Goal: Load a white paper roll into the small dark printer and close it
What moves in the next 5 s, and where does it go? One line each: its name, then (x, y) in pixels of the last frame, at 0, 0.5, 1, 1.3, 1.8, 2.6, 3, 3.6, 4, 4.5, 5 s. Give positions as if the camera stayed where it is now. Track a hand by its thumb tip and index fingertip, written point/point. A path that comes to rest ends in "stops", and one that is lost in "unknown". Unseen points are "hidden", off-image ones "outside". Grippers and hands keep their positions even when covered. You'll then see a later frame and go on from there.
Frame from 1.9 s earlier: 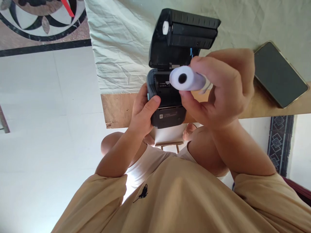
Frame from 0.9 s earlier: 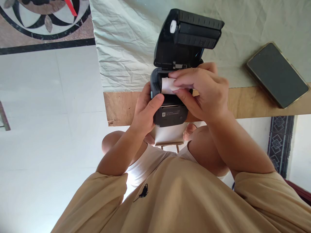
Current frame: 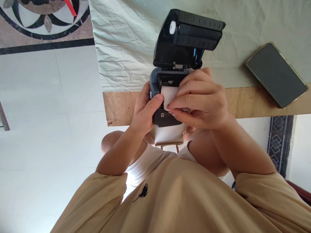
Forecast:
white paper roll with narrow core: (171, 95) (172, 93) (172, 93) (175, 88) (170, 93) (174, 96) (173, 88) (174, 84) (172, 96) (175, 99) (176, 110)
left hand: (157, 93)/(163, 87) (155, 94)/(165, 87) (158, 92)/(164, 87) (158, 93)/(165, 85) (160, 94)/(165, 87) (160, 94)/(166, 90) (159, 95)/(166, 88) (160, 94)/(166, 88) (159, 98)/(155, 77) (170, 115)/(152, 67) (170, 113)/(153, 69)
right hand: (169, 108)/(171, 109) (177, 102)/(176, 103) (172, 113)/(173, 109) (189, 82)/(184, 82) (178, 92)/(177, 93) (176, 96)/(172, 88) (184, 86)/(182, 90) (182, 91)/(177, 84) (185, 108)/(177, 111) (204, 85)/(206, 77) (223, 68)/(220, 84)

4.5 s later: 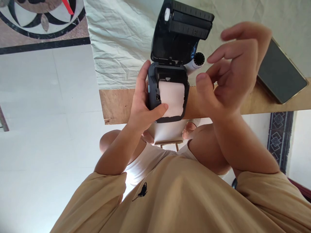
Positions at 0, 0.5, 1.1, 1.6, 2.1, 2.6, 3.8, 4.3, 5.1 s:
small dark portable printer: (169, 87) (170, 90) (168, 92) (169, 89) (168, 87) (170, 87) (168, 88) (166, 88) (151, 91)
white paper roll with narrow core: (172, 95) (173, 106) (171, 114) (172, 111) (169, 108) (171, 96) (242, 55) (228, 52) (230, 48)
thin white paper roll with wide black core: (195, 63) (195, 63) (195, 63) (195, 63) (195, 63) hidden hidden hidden (182, 59)
left hand: (167, 112)/(148, 63) (168, 110)/(149, 65) (157, 99)/(162, 79) (149, 77)/(162, 69) (137, 77)/(157, 80) (152, 84)/(161, 87) (152, 84)/(157, 74) (148, 85)/(156, 75) (133, 91)/(137, 76)
right hand: (200, 80)/(202, 71) (220, 61)/(217, 78) (177, 97)/(201, 103) (171, 99)/(199, 99) (173, 100)/(194, 99) (187, 89)/(206, 97) (234, 33)/(215, 41) (207, 64)/(214, 58) (176, 66)/(174, 55)

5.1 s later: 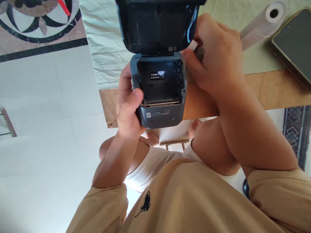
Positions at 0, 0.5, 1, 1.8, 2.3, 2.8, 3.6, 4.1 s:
small dark portable printer: (159, 84) (158, 85) (167, 84) (168, 84) (175, 81) (174, 84) (168, 86) (173, 86)
thin white paper roll with wide black core: (192, 46) (219, 51) (217, 68) (212, 61) (215, 59) (200, 70) (169, 93) (175, 96)
left hand: (137, 85)/(141, 66) (144, 89)/(147, 67) (147, 89)/(153, 65) (145, 93)/(150, 66) (163, 82)/(166, 63) (161, 83)/(166, 67) (150, 97)/(159, 66) (168, 119)/(145, 57)
right hand: (186, 55)/(182, 42) (221, 73)/(218, 54) (197, 77)/(207, 69) (206, 76)/(204, 54) (204, 74)/(205, 47) unknown

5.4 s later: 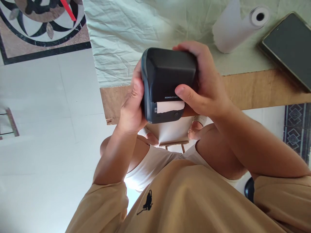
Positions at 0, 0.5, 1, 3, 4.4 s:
small dark portable printer: (169, 84) (166, 83) (166, 82) stops
thin white paper roll with wide black core: (170, 107) (163, 106) (170, 84) (258, 23) (208, 61)
left hand: (136, 70)/(154, 54) (134, 71)/(153, 90) (147, 87)/(161, 83) (143, 76)/(160, 76) (148, 77)/(161, 77)
right hand: (177, 93)/(174, 50) (171, 112)/(170, 52) unknown

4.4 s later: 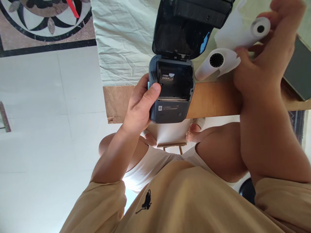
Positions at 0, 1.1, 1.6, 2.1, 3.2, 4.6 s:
small dark portable printer: (172, 82) (172, 82) (172, 82) (171, 83) (173, 85) (169, 88)
white paper roll with narrow core: (249, 36) (240, 47) (245, 46) (186, 75) (175, 93) (173, 106)
left hand: (155, 78)/(166, 79) (153, 80)/(166, 80) (154, 80)/(166, 80) (154, 86)/(163, 85) (170, 111)/(155, 59) (158, 90)/(162, 76)
right hand: (241, 60)/(265, 4) (227, 67)/(230, 39) (234, 66)/(245, 25) (191, 88)/(185, 71) (204, 78)/(201, 68) (173, 90)/(205, 104)

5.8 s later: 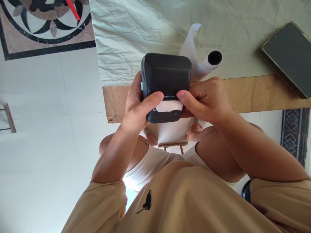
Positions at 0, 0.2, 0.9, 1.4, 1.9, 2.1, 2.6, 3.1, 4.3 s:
small dark portable printer: (166, 86) (166, 86) (167, 86) (167, 86) (169, 86) (172, 82) (168, 84) (173, 87) (169, 85)
white paper roll with narrow core: (169, 106) (169, 106) (169, 105) (168, 105) (168, 106) (171, 97) (168, 89) (171, 96) (283, 26)
left hand: (159, 91)/(159, 77) (154, 89)/(159, 75) (135, 72)/(157, 75) (129, 73)/(149, 91) (131, 74)/(160, 77) (143, 78)/(162, 76) (144, 80)/(161, 79) (147, 80)/(164, 82) (144, 75)/(166, 76)
right hand: (177, 92)/(196, 108) (178, 91)/(198, 108) (178, 90)/(200, 108) (179, 90)/(197, 109) (177, 100)/(207, 111) (196, 84)/(210, 107) (179, 86)/(176, 87) (178, 95)/(177, 90) (251, 33)/(260, 42)

